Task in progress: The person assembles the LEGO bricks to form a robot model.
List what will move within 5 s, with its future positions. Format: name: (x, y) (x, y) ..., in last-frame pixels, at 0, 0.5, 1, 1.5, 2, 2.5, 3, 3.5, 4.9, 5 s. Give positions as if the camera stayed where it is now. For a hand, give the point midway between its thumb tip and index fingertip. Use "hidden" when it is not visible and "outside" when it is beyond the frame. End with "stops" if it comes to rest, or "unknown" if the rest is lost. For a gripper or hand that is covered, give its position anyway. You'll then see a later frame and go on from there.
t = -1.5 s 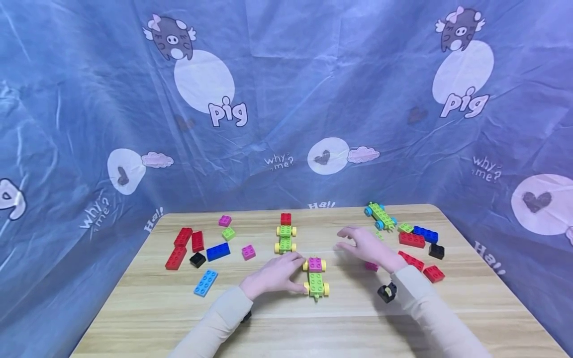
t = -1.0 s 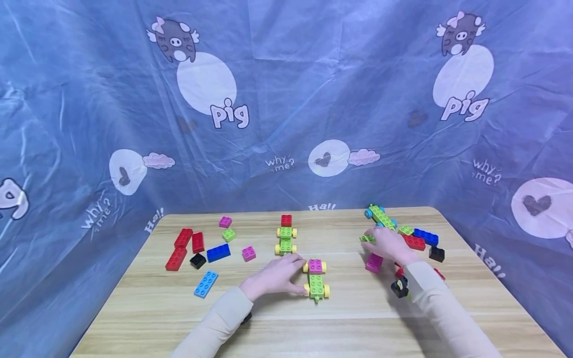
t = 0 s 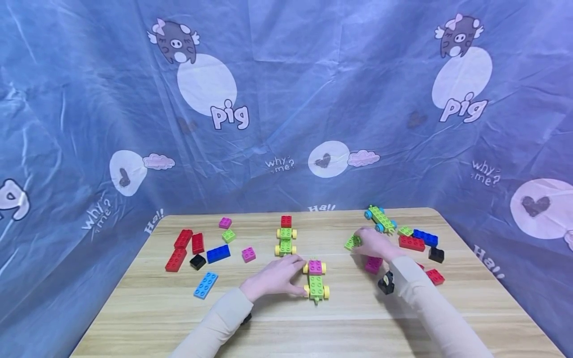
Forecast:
flat lime green plate: (355, 242) (349, 246) (348, 246) (343, 247) (336, 249) (330, 254) (324, 262) (319, 266) stops
right hand: (359, 248) (354, 251) (355, 251) (350, 250) (343, 253) (338, 257) (331, 264) (326, 268) stops

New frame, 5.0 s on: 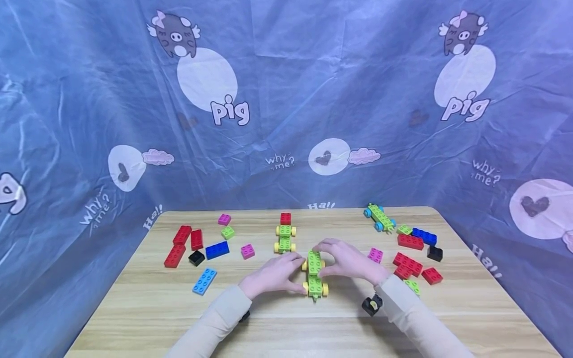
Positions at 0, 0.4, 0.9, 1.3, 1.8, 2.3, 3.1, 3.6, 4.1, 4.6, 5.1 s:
right hand: (321, 265) (320, 265) (319, 266) (320, 266) (320, 266) (321, 264) (330, 259) (350, 250) (388, 248) (417, 256) (438, 273)

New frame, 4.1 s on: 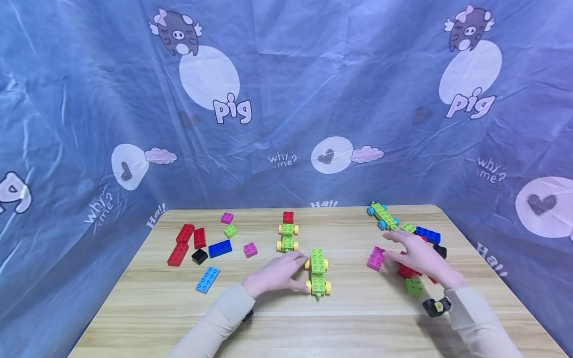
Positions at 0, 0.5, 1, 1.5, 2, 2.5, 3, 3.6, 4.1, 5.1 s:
small square red brick: (436, 274) (436, 274) (436, 274) (435, 273) (437, 267) (420, 254) (396, 248) (368, 244) (353, 244) (332, 249)
right hand: (392, 247) (421, 255) (442, 272) (443, 278) (445, 272) (427, 260) (403, 252) (374, 247) (356, 248) (334, 253)

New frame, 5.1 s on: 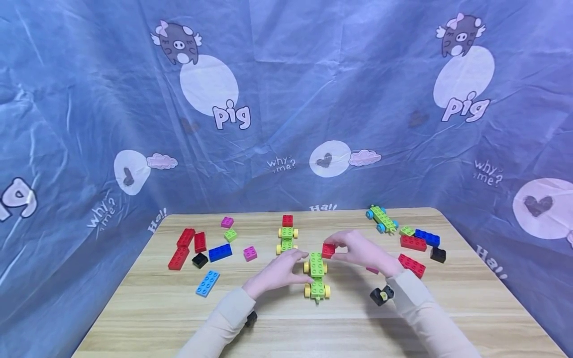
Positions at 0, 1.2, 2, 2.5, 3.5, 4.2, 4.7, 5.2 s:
small square red brick: (329, 251) (318, 254) stops

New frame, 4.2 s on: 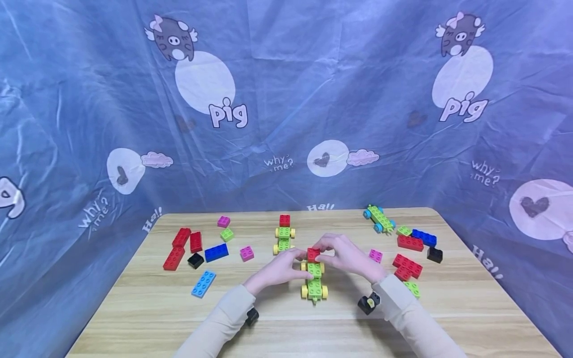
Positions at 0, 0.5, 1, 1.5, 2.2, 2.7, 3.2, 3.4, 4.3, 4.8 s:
green toy car base with yellow wheels: (314, 285) (314, 285) (314, 285) (314, 285) (314, 285) (314, 285) (314, 285) (315, 285) (319, 281) (322, 275)
right hand: (319, 257) (320, 257) (323, 256) (323, 257) (323, 258) (323, 257) (324, 256) (324, 255) (333, 252) (362, 251)

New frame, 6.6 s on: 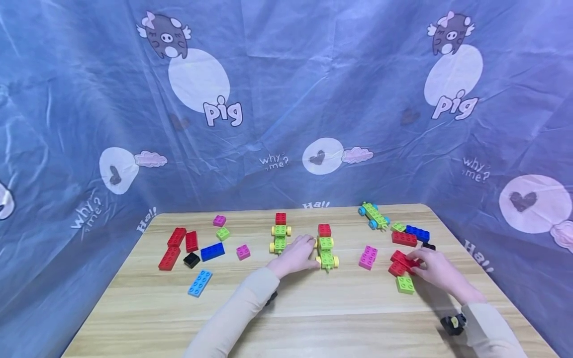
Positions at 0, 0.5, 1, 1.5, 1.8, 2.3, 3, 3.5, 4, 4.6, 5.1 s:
long red brick: (405, 262) (415, 266) (431, 276) (432, 276) (436, 284) (439, 294) (419, 303) (397, 304) (373, 299) (359, 293) (349, 288)
flat light blue plate: (200, 283) (200, 283) (200, 283) (200, 283) (200, 283) (200, 283) (200, 283) (202, 280) (205, 277) (216, 274) (235, 275)
left hand: (324, 256) (326, 253) (326, 251) (324, 252) (322, 257) (306, 263) (259, 270) (227, 272) (209, 280) (220, 279) (238, 279)
right hand: (418, 268) (428, 274) (448, 282) (448, 281) (453, 286) (454, 297) (434, 306) (413, 310) (388, 305) (373, 298) (360, 293)

